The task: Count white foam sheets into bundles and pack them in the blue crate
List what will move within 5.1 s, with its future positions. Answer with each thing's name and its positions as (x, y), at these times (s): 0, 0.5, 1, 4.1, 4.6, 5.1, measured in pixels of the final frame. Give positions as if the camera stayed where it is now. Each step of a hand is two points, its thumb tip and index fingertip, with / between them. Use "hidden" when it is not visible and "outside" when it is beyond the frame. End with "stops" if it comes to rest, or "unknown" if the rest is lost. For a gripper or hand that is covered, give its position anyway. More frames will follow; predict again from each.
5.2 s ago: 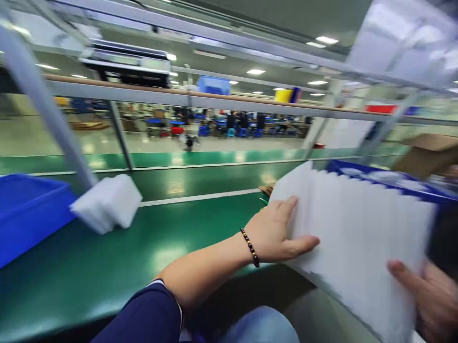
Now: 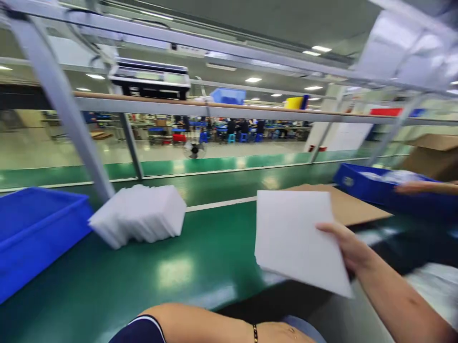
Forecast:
thin bunch of white foam sheets: (299, 238) (198, 211) (188, 213) stops
bunch of white foam sheets: hidden hidden hidden hidden (309, 207) (201, 205)
left hand: outside (192, 252)/(192, 228) (195, 271)/(201, 255) outside (296, 254)/(283, 222) (194, 215)/(191, 201)
right hand: (311, 225)/(301, 218) (183, 183)/(191, 184) (221, 227)/(223, 225) unknown

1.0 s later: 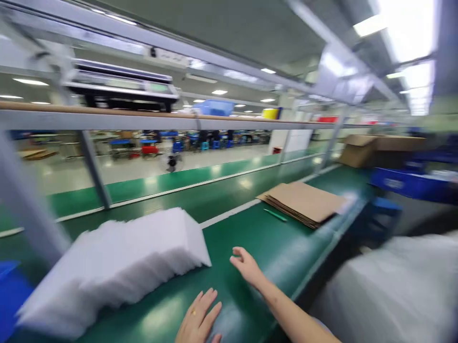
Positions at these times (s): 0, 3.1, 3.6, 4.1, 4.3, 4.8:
bunch of white foam sheets: hidden hidden (329, 219) (203, 231) (202, 228) (210, 233)
left hand: (216, 328)/(222, 304) outside (334, 276)/(305, 239) (200, 250)/(193, 231) (204, 245)/(198, 230) (305, 284)/(321, 258)

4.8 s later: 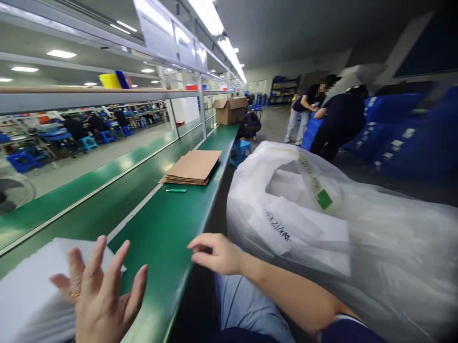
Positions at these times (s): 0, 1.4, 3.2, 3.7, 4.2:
bunch of white foam sheets: hidden (335, 231) (145, 232) (134, 226) hidden
right hand: (194, 257)/(188, 249) (338, 221)/(327, 225) (169, 210)/(168, 203) (161, 209)/(152, 211) unknown

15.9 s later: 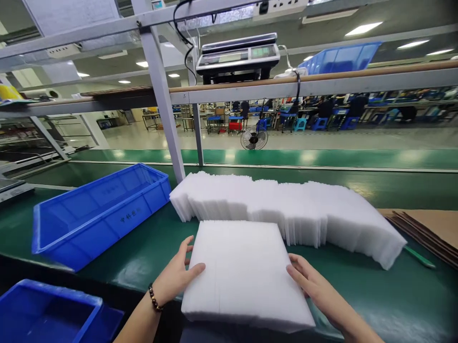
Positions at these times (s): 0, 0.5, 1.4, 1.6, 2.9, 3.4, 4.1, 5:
thick stack of white foam sheets: (243, 272) (239, 270) (237, 270) (237, 269) (233, 266) (231, 266) (227, 265) (225, 263)
left hand: (203, 262)/(193, 238) (198, 271)/(188, 238) unknown
right hand: (286, 263)/(282, 260) (287, 261)/(281, 248) (277, 266)/(271, 261) (268, 270)/(272, 270) (257, 275)/(260, 264) (245, 276)/(253, 268) (247, 273)/(231, 259) (236, 278)/(227, 262)

